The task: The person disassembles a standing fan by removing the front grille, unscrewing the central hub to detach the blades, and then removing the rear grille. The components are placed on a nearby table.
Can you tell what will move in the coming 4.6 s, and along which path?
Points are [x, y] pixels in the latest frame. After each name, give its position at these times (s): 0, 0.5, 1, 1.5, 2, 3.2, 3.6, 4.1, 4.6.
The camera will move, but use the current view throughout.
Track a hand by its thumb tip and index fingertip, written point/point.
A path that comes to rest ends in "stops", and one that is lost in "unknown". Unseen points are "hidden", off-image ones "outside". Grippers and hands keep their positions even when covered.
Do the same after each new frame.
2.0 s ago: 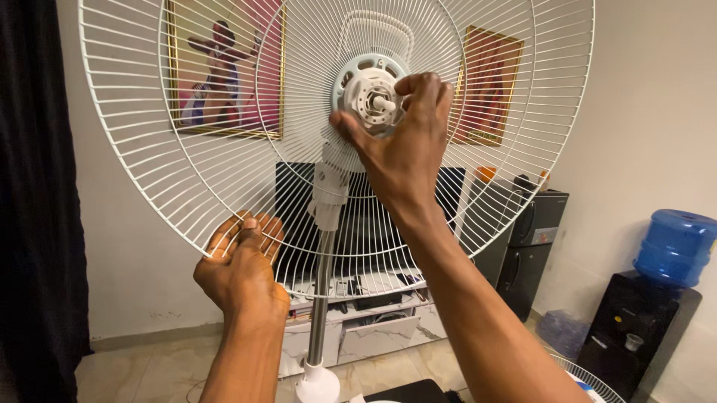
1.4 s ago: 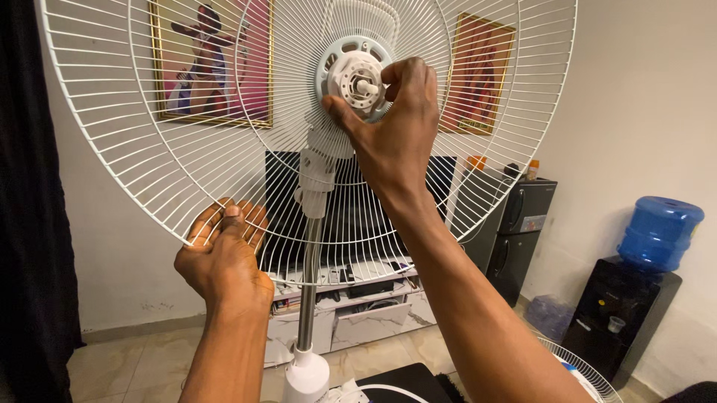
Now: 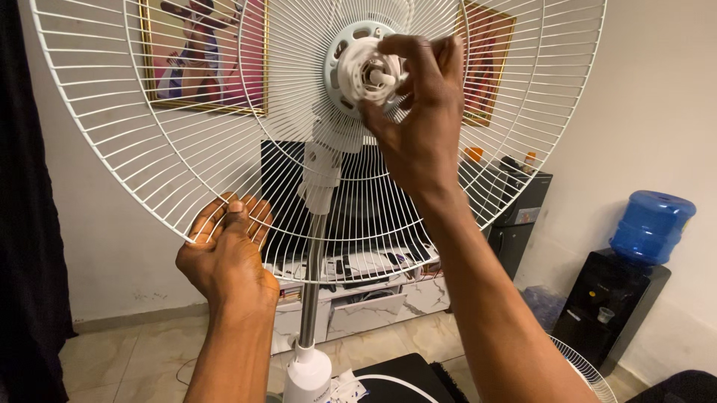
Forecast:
white wire rear fan grille: [365, 67] [361, 69] [362, 69] [365, 80] [365, 81] [353, 85] [343, 85] stops
white star-shaped locking nut: [374, 74] [368, 78] [369, 79] [367, 86] [366, 86] [353, 94] [348, 93] [350, 95] [367, 105]
left hand: [240, 203]/[236, 196] [237, 211]/[231, 201] [237, 213]/[231, 202] [237, 216]/[234, 208] [235, 217]/[232, 208] [219, 222]/[213, 211] [207, 218]/[208, 207] [210, 219]/[210, 210] [213, 220]/[211, 208]
right hand: [368, 97]/[385, 57] [344, 91]/[394, 63] [339, 91]/[392, 59] [358, 118]/[403, 62] [378, 133]/[393, 58] [354, 115]/[340, 76] [319, 94]/[366, 71] [337, 111]/[350, 62] [346, 122]/[381, 83]

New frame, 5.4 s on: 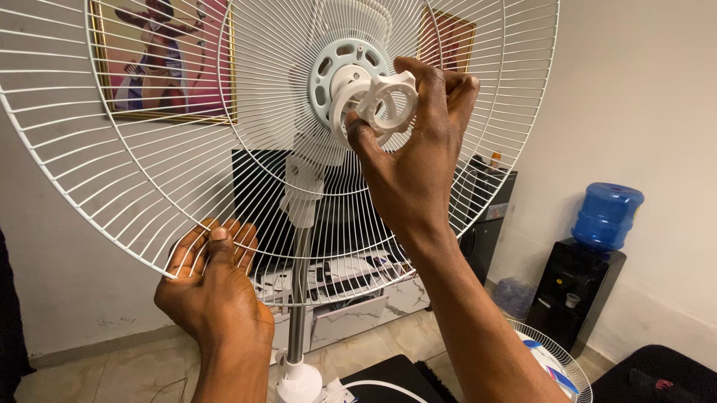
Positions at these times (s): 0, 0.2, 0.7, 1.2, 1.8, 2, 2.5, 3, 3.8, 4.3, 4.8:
white star-shaped locking nut: [389, 103] [400, 124] [388, 198] [376, 212] [396, 199] [403, 190] [425, 190] [409, 198] [400, 180] [370, 256] [384, 236]
white plastic spacer ring: [361, 114] [365, 120] [370, 116] [370, 116] [370, 116] [370, 116] [370, 116] [370, 116] [366, 214] hidden hidden
right hand: [354, 120]/[400, 70] [360, 140]/[406, 91] [360, 210]/[387, 167] [343, 224]/[364, 215] [402, 187]/[385, 177] [409, 179]/[396, 172] [424, 162]/[414, 166] [397, 157]/[383, 157] [397, 137]/[368, 137] [351, 227]/[331, 244] [365, 206]/[346, 210]

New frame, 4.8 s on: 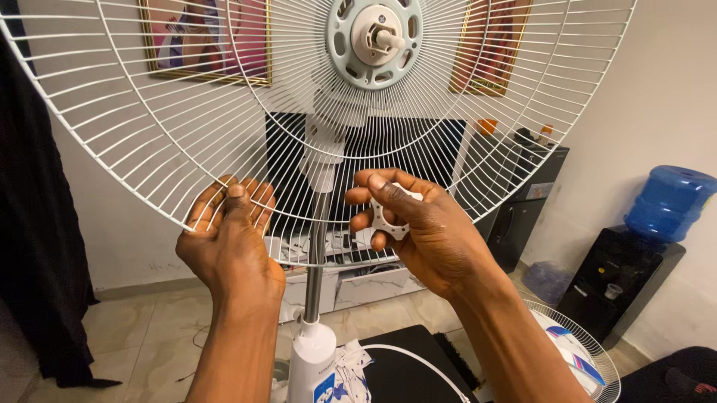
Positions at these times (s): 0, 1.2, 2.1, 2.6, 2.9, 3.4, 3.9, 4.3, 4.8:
white wire rear fan grille: [374, 35] [435, 45] [556, 222] [619, 331] [579, 315] [530, 313] [486, 342] [458, 388] outside
white star-shaped locking nut: [394, 212] [392, 204] [522, 385] outside outside outside outside outside outside
left hand: [240, 189]/[239, 180] [237, 184]/[237, 178] [279, 255]/[271, 249] [439, 331]/[428, 326] [457, 342]/[456, 336] [461, 372]/[459, 369] outside/[437, 402] outside outside
right hand: [376, 179]/[358, 182] [381, 167]/[394, 160] [480, 265]/[483, 265] outside outside outside outside outside outside

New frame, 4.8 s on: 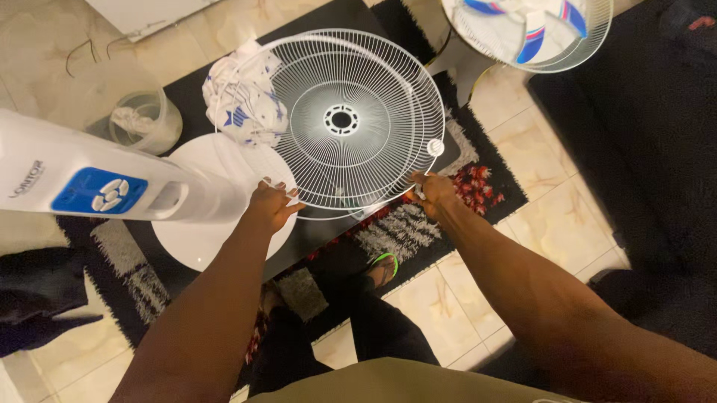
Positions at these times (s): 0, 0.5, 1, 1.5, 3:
white wire rear fan grille: [342, 120] [342, 119] [357, 120] stops
white star-shaped locking nut: [420, 190] [420, 185] [415, 199] [348, 227] [347, 259]
left hand: [277, 185]/[284, 177] [289, 200]/[269, 184] [283, 208]/[282, 202] [331, 234]/[332, 232] [316, 280]/[323, 273]
right hand: [414, 174]/[410, 176] [412, 178]/[409, 179] [409, 203]/[407, 200] [353, 231]/[347, 227] [392, 311]/[402, 303]

